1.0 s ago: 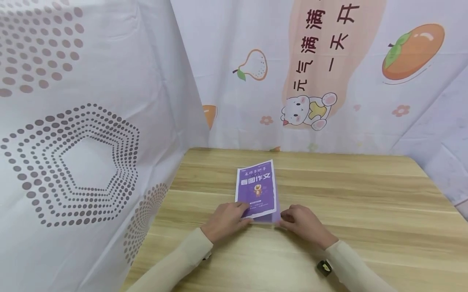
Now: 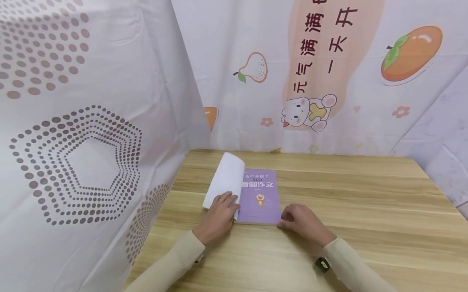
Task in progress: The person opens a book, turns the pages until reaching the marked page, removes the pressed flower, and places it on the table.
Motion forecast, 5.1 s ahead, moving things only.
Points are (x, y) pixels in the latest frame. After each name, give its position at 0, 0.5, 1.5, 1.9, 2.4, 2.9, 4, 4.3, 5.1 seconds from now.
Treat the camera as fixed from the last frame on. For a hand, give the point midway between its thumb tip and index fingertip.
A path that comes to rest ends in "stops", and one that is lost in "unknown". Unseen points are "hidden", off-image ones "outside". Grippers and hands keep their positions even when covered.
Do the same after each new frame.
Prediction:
purple paperback book: (256, 196) (252, 196) (249, 196) (246, 195) stops
left hand: (234, 212) (233, 211) (244, 220) (244, 218) (237, 201) (242, 199) (234, 207) (240, 210) (244, 219)
right hand: (280, 224) (275, 221) (276, 220) (275, 216) (274, 217) (274, 222) (276, 219) (275, 220) (276, 213)

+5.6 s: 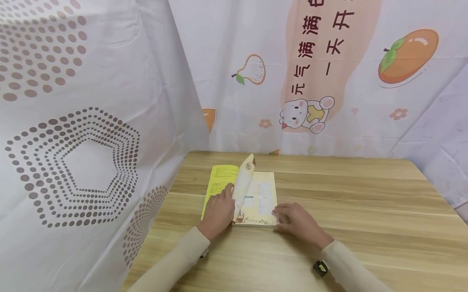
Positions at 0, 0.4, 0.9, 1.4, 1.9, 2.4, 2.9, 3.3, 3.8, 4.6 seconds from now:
left hand: (230, 195) (230, 198) (232, 205) (239, 218) (244, 224) (244, 220) (241, 202) (234, 192) (230, 212) (242, 219)

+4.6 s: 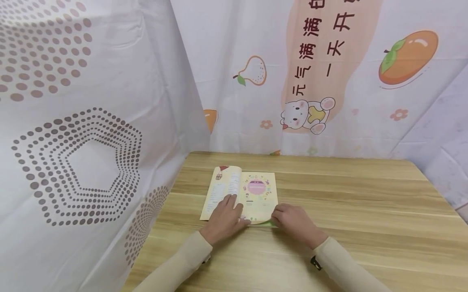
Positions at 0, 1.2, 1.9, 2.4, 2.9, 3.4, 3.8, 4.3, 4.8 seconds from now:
left hand: (243, 219) (235, 197) (230, 194) (227, 204) (243, 220) (244, 222) (242, 215) (237, 198) (238, 204)
right hand: (273, 222) (271, 222) (274, 226) (275, 225) (275, 223) (275, 217) (274, 209) (268, 224) (270, 226)

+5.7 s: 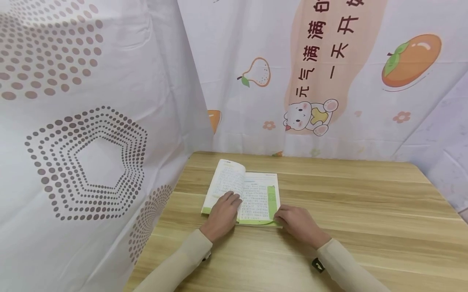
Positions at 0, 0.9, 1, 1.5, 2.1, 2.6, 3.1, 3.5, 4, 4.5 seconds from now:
left hand: (236, 206) (246, 223) (245, 223) (241, 208) (236, 195) (238, 211) (238, 209) (246, 220) (246, 222) (244, 212)
right hand: (276, 223) (275, 222) (275, 221) (276, 211) (271, 221) (273, 223) (275, 224) (275, 224) (276, 222) (277, 214)

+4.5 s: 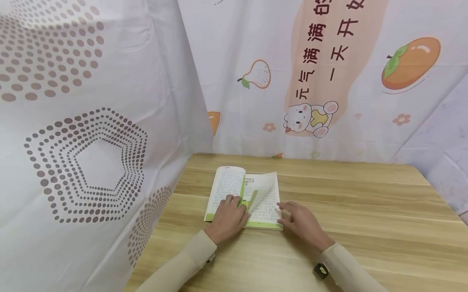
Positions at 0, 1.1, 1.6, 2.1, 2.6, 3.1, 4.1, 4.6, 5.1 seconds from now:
left hand: (244, 214) (237, 196) (239, 214) (244, 220) (247, 224) (241, 207) (236, 206) (240, 213) (246, 224)
right hand: (277, 216) (275, 229) (275, 226) (275, 224) (274, 224) (273, 216) (274, 225) stops

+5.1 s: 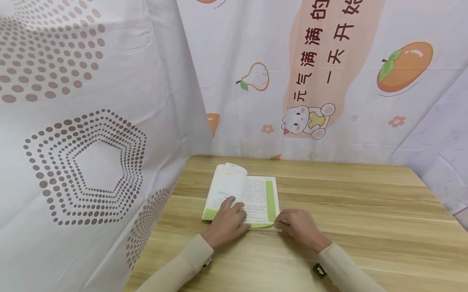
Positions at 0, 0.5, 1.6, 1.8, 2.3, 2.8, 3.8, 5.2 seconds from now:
left hand: (245, 225) (246, 227) (239, 208) (235, 199) (235, 198) (234, 210) (247, 228) (237, 211)

